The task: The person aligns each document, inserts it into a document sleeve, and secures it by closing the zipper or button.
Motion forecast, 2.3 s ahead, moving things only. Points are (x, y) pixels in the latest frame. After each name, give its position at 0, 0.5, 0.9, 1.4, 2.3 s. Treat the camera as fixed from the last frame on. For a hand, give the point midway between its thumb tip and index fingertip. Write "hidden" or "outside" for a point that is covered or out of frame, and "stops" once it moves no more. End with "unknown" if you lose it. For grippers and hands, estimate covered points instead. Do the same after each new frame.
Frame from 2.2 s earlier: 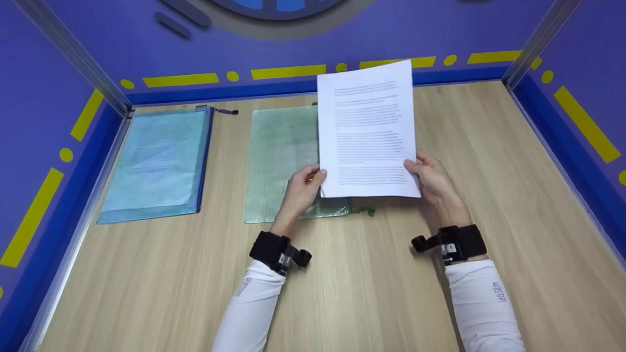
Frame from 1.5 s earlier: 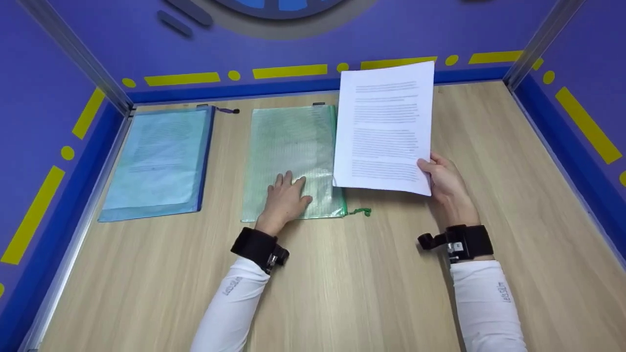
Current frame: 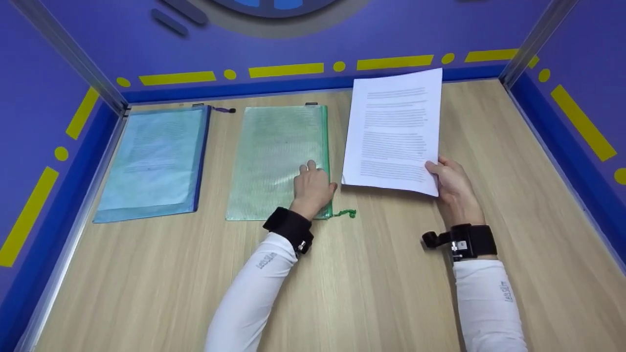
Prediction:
white printed document: (393, 133) (392, 133) (391, 134) (391, 139) (390, 148)
left hand: (331, 187) (327, 187) (321, 185) (322, 174) (320, 173)

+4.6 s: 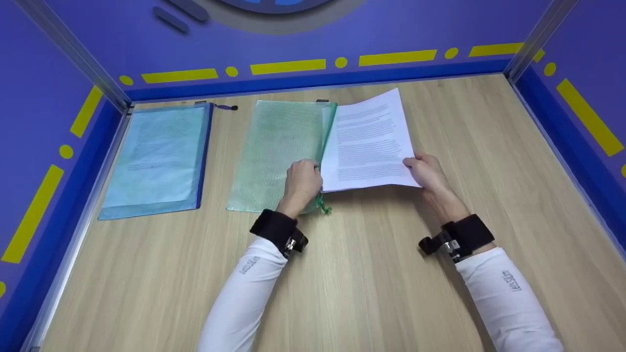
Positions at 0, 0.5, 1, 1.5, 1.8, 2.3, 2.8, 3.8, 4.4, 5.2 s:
white printed document: (368, 143) (365, 142) (364, 143) (356, 144) (350, 148) (347, 151) (329, 152) (296, 152) (289, 154) (287, 155)
left hand: (318, 175) (318, 175) (319, 178) (323, 179) (325, 178) (324, 177) (325, 178) (332, 170) (333, 175) (339, 182)
right hand: (405, 161) (405, 155) (403, 155) (392, 157) (384, 162) (389, 168) (371, 170) (340, 170) (333, 177) (360, 162)

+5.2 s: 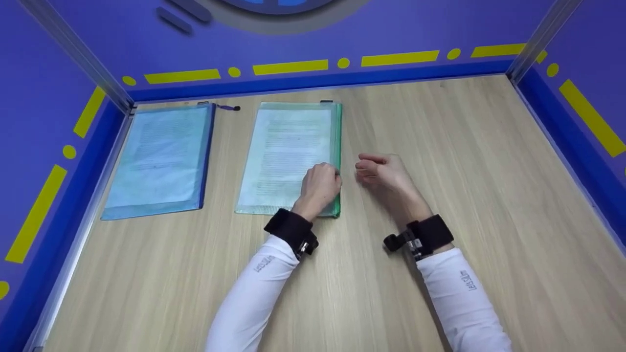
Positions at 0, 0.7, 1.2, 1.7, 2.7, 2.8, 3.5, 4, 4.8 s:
white printed document: (291, 155) (291, 155) (291, 155) (290, 154) (290, 154) (291, 154) (291, 154) (290, 154) (306, 151)
green mesh zipper sleeve: (291, 156) (291, 157) (291, 156) (292, 155) (292, 154) (293, 154) (292, 154) (292, 154) (307, 151)
left hand: (342, 182) (335, 207) (335, 209) (332, 201) (329, 183) stops
right hand: (363, 163) (374, 163) (376, 161) (373, 162) (333, 191) (332, 193) (341, 183) (347, 175) (363, 168)

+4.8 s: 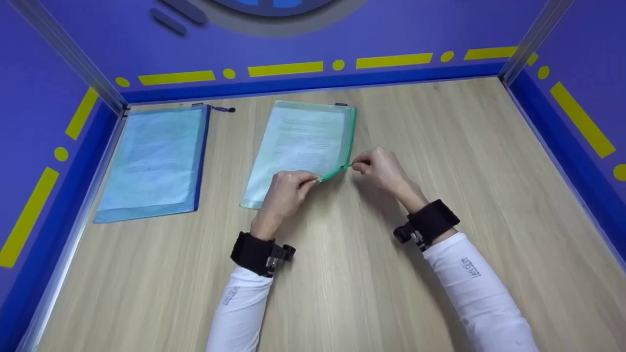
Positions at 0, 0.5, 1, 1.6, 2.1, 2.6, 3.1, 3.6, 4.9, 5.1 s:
white printed document: (301, 153) (327, 141) (332, 141) (334, 142) (333, 143) (333, 142) (338, 143) (342, 149) (330, 150) (328, 156)
green mesh zipper sleeve: (302, 153) (327, 141) (332, 141) (334, 142) (333, 143) (333, 142) (338, 143) (343, 149) (331, 150) (329, 156)
left hand: (324, 185) (309, 177) (296, 173) (285, 170) (278, 170) (287, 168) (310, 176) (342, 200) (288, 174) (286, 178)
right hand: (358, 169) (376, 165) (389, 164) (413, 161) (428, 161) (410, 159) (381, 167) (364, 171) stops

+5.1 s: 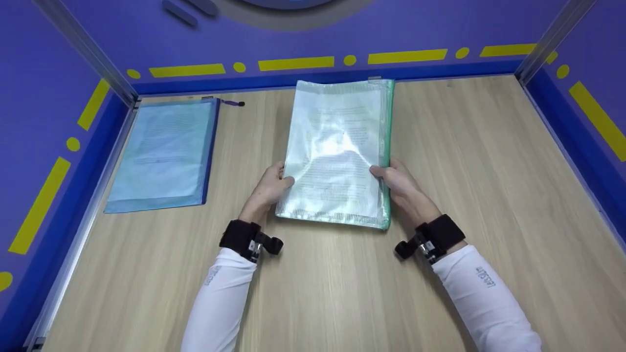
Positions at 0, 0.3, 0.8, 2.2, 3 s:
white printed document: (337, 153) (333, 157) (325, 161) (309, 156) hidden
green mesh zipper sleeve: (338, 153) (334, 157) (326, 162) (310, 157) hidden
left hand: (294, 174) (292, 177) (285, 179) (303, 204) unknown
right hand: (373, 165) (371, 167) (378, 166) (356, 210) unknown

